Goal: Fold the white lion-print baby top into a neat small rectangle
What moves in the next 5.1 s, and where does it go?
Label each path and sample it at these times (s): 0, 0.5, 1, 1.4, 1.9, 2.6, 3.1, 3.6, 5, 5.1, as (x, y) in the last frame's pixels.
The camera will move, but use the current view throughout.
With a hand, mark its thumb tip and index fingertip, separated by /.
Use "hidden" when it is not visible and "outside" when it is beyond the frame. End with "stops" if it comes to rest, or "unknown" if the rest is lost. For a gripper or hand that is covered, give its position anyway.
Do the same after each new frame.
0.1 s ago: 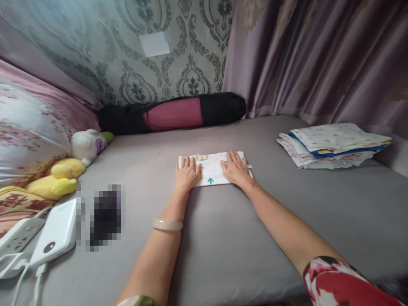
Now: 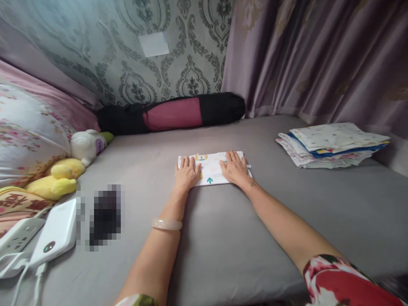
white lion-print baby top: (214, 168) (214, 168) (214, 168) (215, 167) (217, 142) (215, 167) stops
left hand: (200, 165)/(194, 158) (190, 158)/(192, 160) (190, 160)/(191, 158) (187, 154)/(190, 151) (187, 134)/(188, 132) (185, 182)/(192, 179) (204, 167)/(205, 165) (215, 166)/(213, 157) (201, 160)/(194, 156) (201, 162)/(192, 158)
right hand: (222, 161)/(227, 153) (228, 153)/(227, 155) (228, 155)/(226, 154) (234, 152)/(229, 150) (241, 131)/(234, 129) (243, 174)/(237, 174) (228, 166)/(224, 165) (218, 166)/(215, 157) (226, 161)/(227, 153) (227, 161)/(228, 154)

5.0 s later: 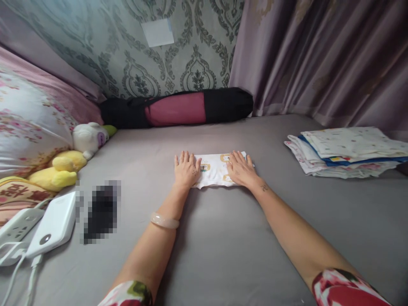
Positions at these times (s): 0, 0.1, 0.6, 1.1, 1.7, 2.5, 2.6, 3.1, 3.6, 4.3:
left hand: (201, 160)/(194, 155) (201, 162)/(193, 156) (197, 160)/(193, 157) (191, 162)/(187, 157) (194, 162)/(190, 156) (206, 165)/(199, 156) (208, 166)/(201, 158) (203, 163)/(201, 158) (168, 153)/(170, 152) (160, 157)/(162, 155)
right hand: (228, 163)/(230, 154) (228, 163)/(231, 155) (232, 161)/(234, 153) (236, 161)/(241, 154) (234, 160)/(238, 153) (227, 163)/(231, 154) (226, 163)/(231, 155) (226, 163)/(229, 155) (209, 164)/(215, 155) (195, 164)/(200, 156)

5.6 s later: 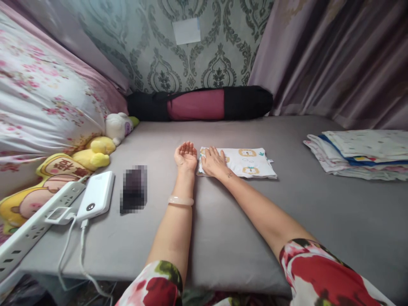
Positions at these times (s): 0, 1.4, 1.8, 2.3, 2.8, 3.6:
left hand: (182, 146)/(184, 144) (225, 159)/(225, 157) (230, 163)/(227, 158) (233, 171)/(228, 158) (223, 157)/(222, 152) (204, 158)/(199, 158)
right hand: (203, 156)/(206, 149) (230, 156)/(232, 149) (233, 157)/(235, 150) (241, 158)/(243, 151) (252, 155)/(249, 148) (260, 157)/(265, 162)

